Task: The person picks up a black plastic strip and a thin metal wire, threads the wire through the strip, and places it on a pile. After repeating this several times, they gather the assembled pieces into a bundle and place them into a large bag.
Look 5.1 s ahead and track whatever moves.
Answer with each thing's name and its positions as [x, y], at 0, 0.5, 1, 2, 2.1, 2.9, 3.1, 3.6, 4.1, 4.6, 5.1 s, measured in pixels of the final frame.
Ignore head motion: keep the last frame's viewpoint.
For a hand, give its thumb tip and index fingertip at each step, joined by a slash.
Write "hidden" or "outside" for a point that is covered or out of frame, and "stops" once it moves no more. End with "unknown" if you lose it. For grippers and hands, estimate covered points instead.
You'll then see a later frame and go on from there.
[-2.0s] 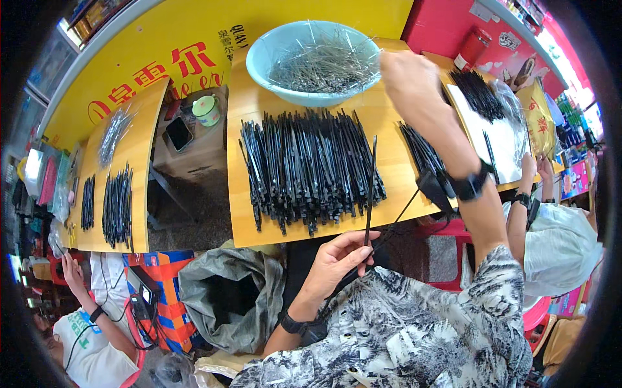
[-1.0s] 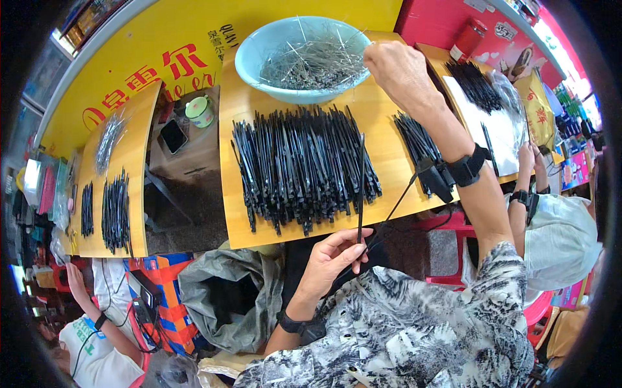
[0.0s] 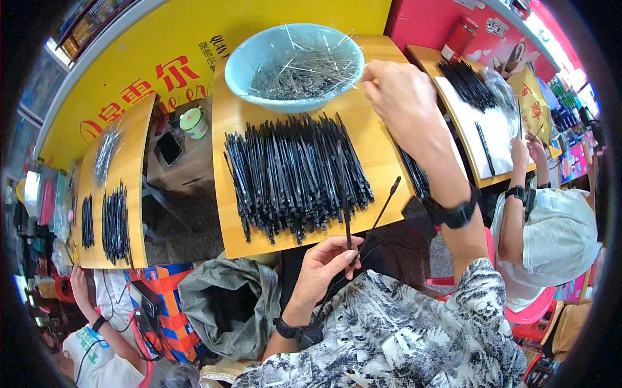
black hinged plastic strip: [346, 206] [324, 201] [336, 204] [335, 205] [334, 205] [339, 208] [338, 208] [335, 206] [337, 209] [347, 208] [323, 203]
thin metal wire: hidden hidden hidden hidden hidden hidden hidden hidden [281, 92] [300, 105] [365, 138]
left hand: [352, 253]/[359, 242] [338, 247]/[342, 236] [343, 251]/[349, 238] stops
right hand: [371, 83]/[373, 83] [372, 84]/[373, 82] [361, 78]/[362, 64] [286, 81]/[282, 80] [287, 81]/[284, 82] [295, 85]/[296, 85] [301, 73]/[298, 75] [289, 74]/[290, 75] [294, 88]/[291, 88] [322, 121]/[318, 121] [375, 178]/[369, 174]

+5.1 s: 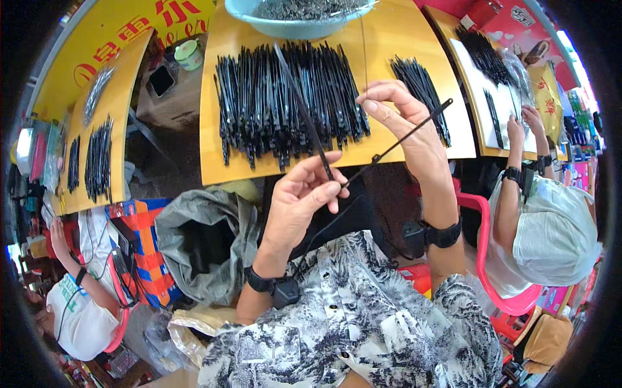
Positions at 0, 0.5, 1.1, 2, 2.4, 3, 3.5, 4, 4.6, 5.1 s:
black hinged plastic strip: [311, 128] [322, 133] [317, 129] [322, 129] [330, 132] [362, 128] [365, 125] [357, 123] [364, 128] [390, 97]
thin metal wire: [364, 60] [400, 118] [382, 125] [382, 127] [397, 119] [393, 124] [398, 124] [390, 122] [381, 128] [391, 89]
left hand: [334, 187]/[334, 154] [340, 181]/[340, 149] [337, 182]/[337, 149] [341, 185]/[344, 156] [335, 176]/[336, 166] [345, 169]/[344, 164] [350, 169]/[344, 162] [348, 164]/[348, 156] [350, 168]/[353, 161] [392, 142]/[392, 126]
right hand: [372, 104]/[366, 100] [375, 148]/[367, 143] [364, 151]/[359, 150] [370, 151]/[365, 149] [385, 150]/[376, 145] [381, 143]/[368, 138] [381, 146]/[374, 141] [372, 150]/[368, 143] [368, 152]/[368, 147] [395, 109]/[399, 97]

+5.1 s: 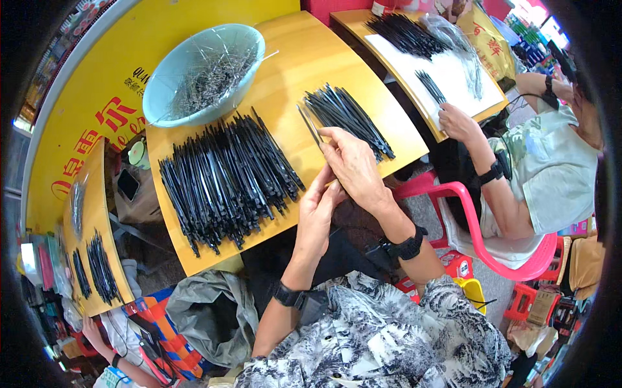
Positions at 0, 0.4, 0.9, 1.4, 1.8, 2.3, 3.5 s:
black hinged plastic strip: [317, 138] [321, 123] hidden hidden hidden hidden hidden
thin metal wire: [315, 130] [322, 119] hidden hidden hidden hidden hidden
left hand: [334, 182]/[332, 163] [344, 178]/[336, 158] [352, 184]/[344, 158] [349, 180]/[352, 168] [346, 176]/[352, 164] [348, 176]/[358, 165] [349, 182]/[356, 173]
right hand: [325, 148]/[326, 133] [329, 136]/[330, 121] [265, 92]/[267, 84] [205, 95]/[205, 90] [208, 86]/[210, 79] [208, 71]/[215, 67] [270, 123]/[272, 121]

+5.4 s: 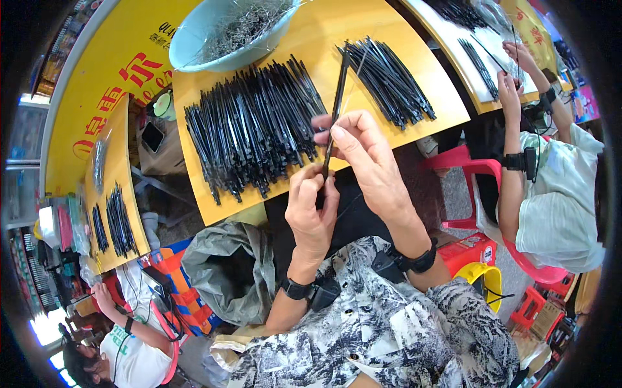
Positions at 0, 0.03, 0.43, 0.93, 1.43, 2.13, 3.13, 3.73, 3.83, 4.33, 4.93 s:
black hinged plastic strip: [336, 109] [335, 108] [338, 123] [320, 127] [315, 138] [309, 136] [308, 133] [317, 126] [322, 126] [337, 135] [348, 129]
thin metal wire: [354, 85] [358, 81] [356, 96] [390, 104] [379, 149] [376, 152] [376, 133] [379, 110] [384, 115] [386, 124] [376, 122]
left hand: [332, 182]/[326, 176] [334, 182]/[327, 176] [335, 185]/[344, 177] [334, 182]/[332, 174] [334, 184]/[331, 172] [328, 185]/[329, 169] [324, 188]/[328, 171] [325, 178]/[322, 173] [326, 179]/[322, 175] [343, 176]/[344, 173] [349, 168]/[351, 165]
right hand: [341, 130]/[336, 132] [341, 131]/[335, 134] [353, 136]/[348, 139] [368, 135]/[365, 134] [365, 147]/[358, 147] [353, 163]/[347, 162] [354, 160]/[349, 162] [363, 150]/[353, 151] [369, 147]/[360, 148] [369, 150]/[361, 151] [361, 150]/[364, 154]

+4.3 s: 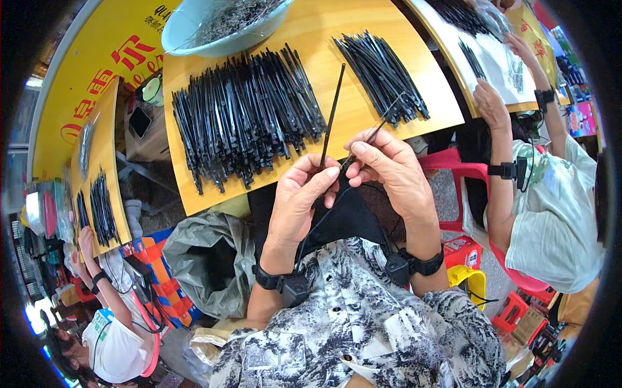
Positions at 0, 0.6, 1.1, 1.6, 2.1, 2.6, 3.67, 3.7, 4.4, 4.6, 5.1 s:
black hinged plastic strip: [329, 126] [342, 121] [345, 104] [358, 67] hidden hidden hidden hidden hidden hidden hidden
thin metal wire: [383, 118] [373, 115] [352, 100] [360, 65] hidden hidden hidden hidden hidden hidden hidden
thin metal wire: hidden hidden hidden hidden hidden [254, 21] [312, 73] [311, 78] [301, 91] [303, 89] [308, 98]
left hand: [333, 170]/[334, 167] [340, 162]/[342, 159] [350, 153]/[357, 143] [355, 167]/[364, 156] [332, 161]/[342, 148] [323, 159]/[338, 145] [336, 173]/[348, 164] [335, 173]/[347, 165] unknown
right hand: [363, 144]/[354, 145] [354, 144]/[357, 149] [352, 125]/[350, 114] [361, 86]/[367, 74] [255, 32]/[273, 22] [276, 30]/[290, 31] [368, 103]/[369, 108] [369, 105]/[370, 108] [324, 114]/[341, 112] [330, 114]/[343, 115] [340, 131]/[351, 133]

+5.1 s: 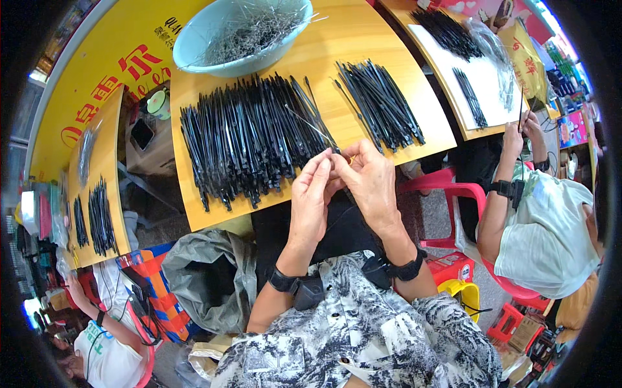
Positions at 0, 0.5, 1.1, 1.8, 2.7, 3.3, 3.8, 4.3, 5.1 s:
black hinged plastic strip: [319, 116] [333, 133] [340, 146] [330, 147] [330, 144] [329, 145] [335, 143] [327, 141] [359, 144]
thin metal wire: [311, 126] [338, 126] [341, 135] [403, 124] [382, 154] [381, 156] [381, 157] [381, 157] [394, 135]
left hand: [326, 162]/[333, 149] [348, 185]/[346, 183] [352, 189]/[355, 183] [343, 200]/[346, 183] [343, 204]/[344, 180] [343, 203]/[344, 182] [346, 207]/[347, 186] [335, 202]/[341, 190] [342, 188]/[344, 188]
right hand: [339, 157]/[348, 158] [357, 169]/[367, 163] [365, 166]/[364, 171] [405, 158]/[402, 153] [374, 168]/[372, 170] unknown

